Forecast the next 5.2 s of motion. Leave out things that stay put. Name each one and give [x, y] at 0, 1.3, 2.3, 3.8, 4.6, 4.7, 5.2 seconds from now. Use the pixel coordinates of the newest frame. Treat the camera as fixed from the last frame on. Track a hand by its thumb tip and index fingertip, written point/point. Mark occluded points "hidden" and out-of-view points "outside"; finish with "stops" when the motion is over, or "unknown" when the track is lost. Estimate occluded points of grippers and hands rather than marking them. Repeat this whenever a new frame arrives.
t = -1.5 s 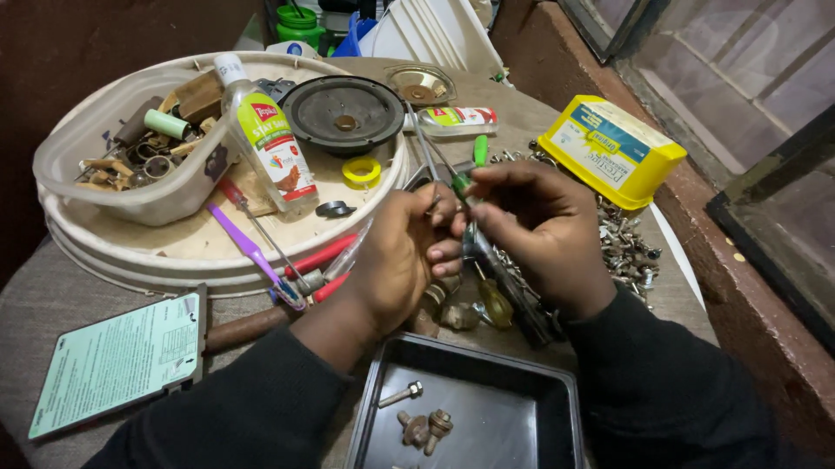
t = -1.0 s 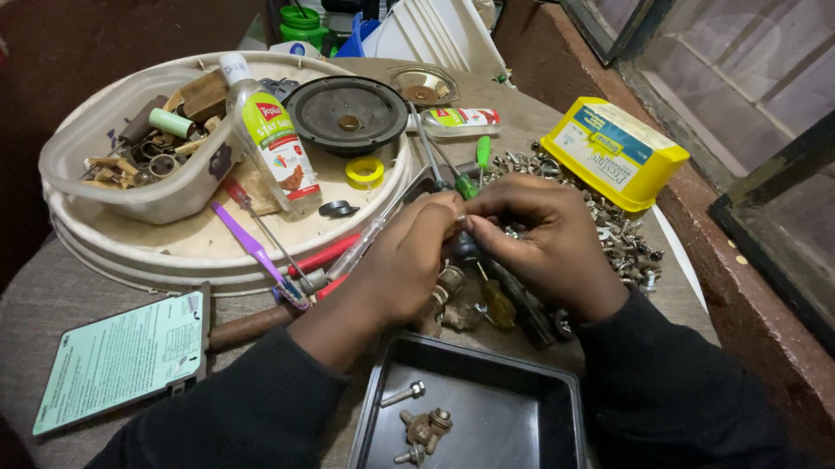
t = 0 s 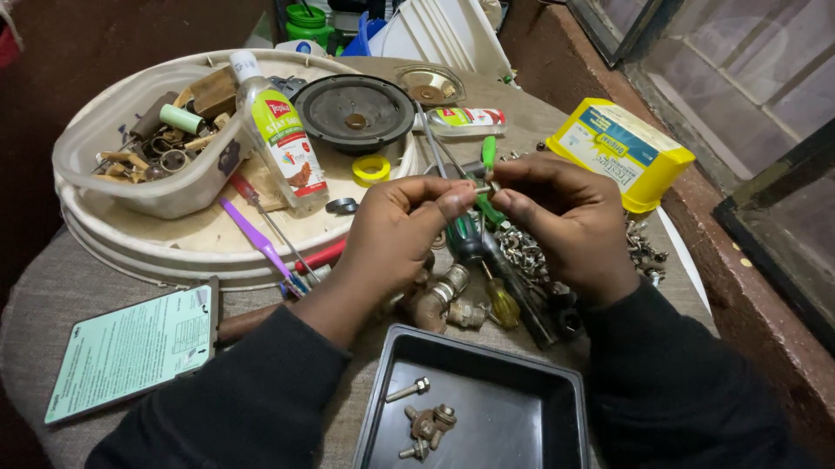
brass elbow pipe fitting: [440, 297] [440, 297] [447, 308] stops
left hand: [475, 188]/[475, 181] [421, 139]/[424, 135] [460, 185]/[457, 180] [481, 195]/[482, 186] [465, 192]/[474, 195] [465, 195]/[473, 194] [472, 191]/[473, 182]
right hand: [499, 192]/[499, 169] [458, 232]/[448, 221] [470, 283]/[461, 274] [497, 187]/[484, 185] [492, 201]/[489, 175] [491, 202]/[490, 175] [485, 199]/[475, 180]

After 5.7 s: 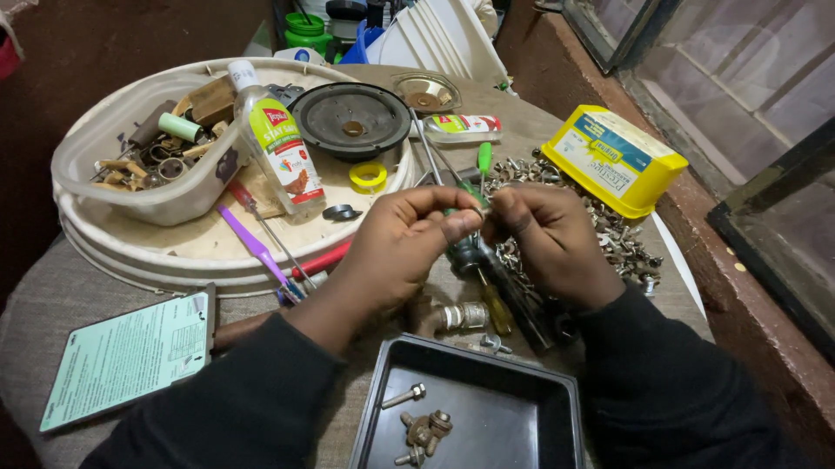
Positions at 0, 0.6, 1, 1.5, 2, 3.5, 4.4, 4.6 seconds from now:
small silver bolt: [483, 211] [481, 206] [480, 208] [479, 203] [488, 200] [478, 203] [474, 227] [474, 237]
left hand: [484, 213]/[483, 199] [479, 201]/[480, 190] [476, 202]/[479, 189] [476, 201]/[477, 186] [475, 220]/[478, 192] [472, 209]/[475, 191] [469, 234]/[471, 219] [471, 241]/[466, 238]
right hand: [501, 195]/[481, 223] [497, 215]/[491, 183] [489, 221]/[489, 220] [475, 227]/[481, 195] [499, 205]/[489, 196] [473, 228]/[480, 177] [482, 231]/[481, 219] [474, 245]/[474, 225]

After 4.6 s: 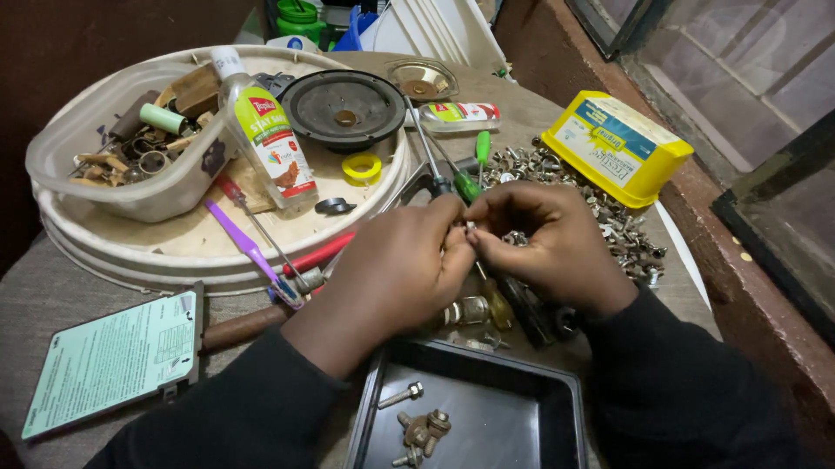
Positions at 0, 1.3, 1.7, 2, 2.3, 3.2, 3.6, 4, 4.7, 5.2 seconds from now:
small silver bolt: [468, 228] [469, 204] [473, 191] [475, 192] [463, 179] [471, 207] [447, 186] [454, 189] hidden hidden
silver bolt with wide washer: [493, 340] [504, 197] [497, 188] [494, 193] [508, 195] [490, 202] [462, 186] [467, 191] [476, 200] [476, 206]
left hand: [465, 233]/[460, 229] [459, 213]/[466, 204] [474, 201]/[479, 188] [480, 203]/[481, 179] [464, 198]/[463, 178] [484, 225]/[485, 196] [453, 195]/[471, 178] [462, 200]/[469, 185] [472, 212]/[485, 186] [476, 217]/[492, 190]
right hand: [469, 237]/[468, 216] [501, 216]/[500, 171] [511, 191]/[501, 166] [515, 185]/[507, 172] [506, 198]/[506, 172] [480, 223]/[499, 220] [473, 219]/[476, 190] [485, 214]/[486, 192] [488, 212]/[487, 188] [490, 209]/[487, 193]

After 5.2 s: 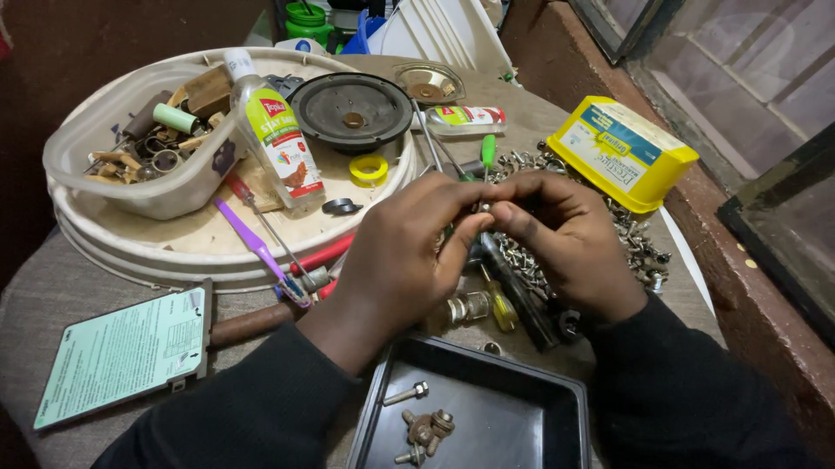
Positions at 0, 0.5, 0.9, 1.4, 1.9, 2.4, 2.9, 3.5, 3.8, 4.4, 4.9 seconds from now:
left hand: [484, 218]/[500, 192] [475, 214]/[499, 189] [479, 218]/[498, 195] [480, 213]/[491, 195] [479, 217]/[498, 192] [476, 215]/[490, 198] [469, 198]/[473, 201] [445, 218]/[481, 203] [484, 206]/[495, 188] [478, 202]/[490, 212] [484, 199]/[497, 208]
right hand: [497, 210]/[494, 195] [498, 216]/[497, 195] [493, 218]/[489, 197] [512, 206]/[495, 178] [499, 218]/[488, 193] [498, 221]/[503, 193] [477, 232]/[483, 210] [485, 223]/[493, 215] [493, 211]/[503, 203] [512, 195]/[520, 171] [514, 198]/[520, 171]

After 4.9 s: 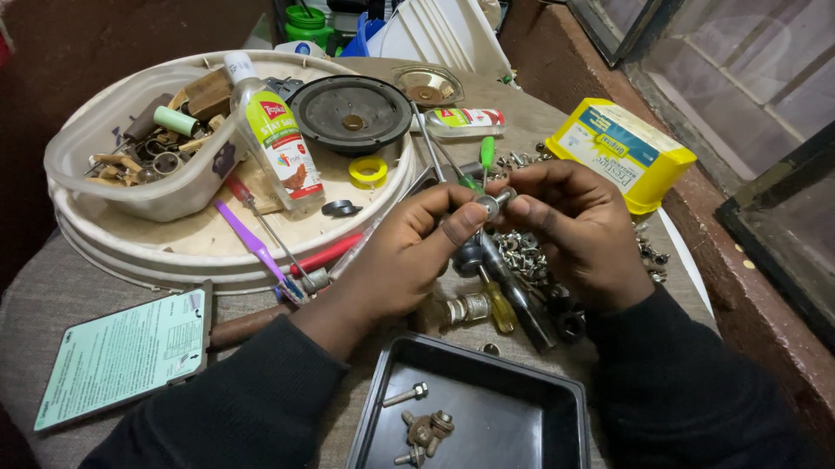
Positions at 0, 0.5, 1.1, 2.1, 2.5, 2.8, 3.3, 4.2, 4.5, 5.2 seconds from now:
silver bolt with wide washer: [494, 202] [493, 207] [495, 205] [478, 213] [478, 215] [486, 221] [490, 224] [497, 228] hidden hidden
left hand: [482, 202]/[495, 211] [484, 200]/[499, 209] [480, 197]/[500, 208] [483, 226]/[473, 228] [477, 231]/[478, 211] [472, 232]/[474, 224] [482, 235]/[475, 235] [481, 227]/[488, 238] [476, 231]/[476, 236] [449, 207]/[461, 218]
right hand: [512, 201]/[518, 173] [514, 206]/[511, 186] [516, 210]/[509, 187] [510, 200]/[493, 201] [496, 212]/[489, 202] [496, 209]/[492, 211] [513, 205]/[512, 255] [498, 237]/[499, 232] [497, 218]/[508, 245] [505, 202]/[510, 187]

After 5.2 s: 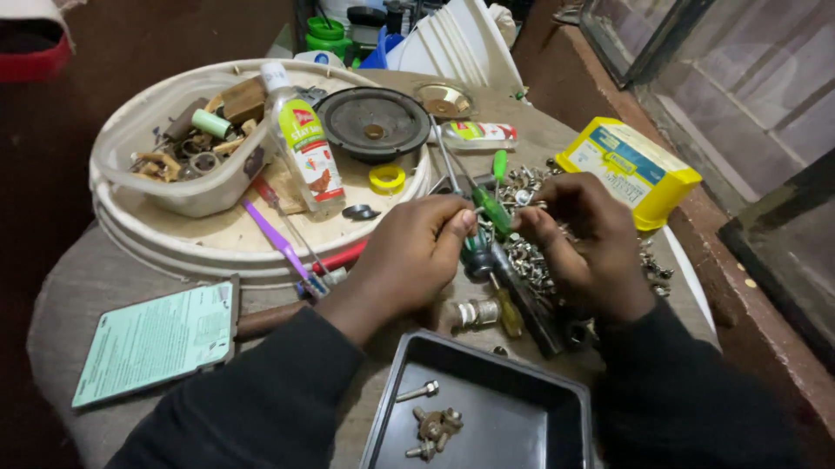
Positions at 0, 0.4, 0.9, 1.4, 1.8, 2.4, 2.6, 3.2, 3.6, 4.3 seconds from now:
short brassy bolt with washer: hidden hidden [451, 246] [465, 249] [502, 224] [499, 223] [501, 221] [501, 219] [497, 219] [493, 216]
left hand: [467, 214]/[477, 225] [452, 190]/[470, 203] [455, 202]/[469, 218] [465, 210]/[479, 225] [462, 213]/[471, 219] [473, 219]/[495, 215] [487, 234]/[501, 213] [493, 230]/[495, 211] [490, 225]/[491, 212] [481, 222]/[488, 210]
right hand: [521, 211]/[526, 198] [514, 212]/[500, 211] [493, 226]/[487, 209] [480, 247]/[475, 238] [511, 221]/[498, 218] [505, 217]/[496, 220] [502, 215]/[491, 223] [526, 209]/[501, 197] [516, 221]/[497, 203] [510, 219]/[505, 198]

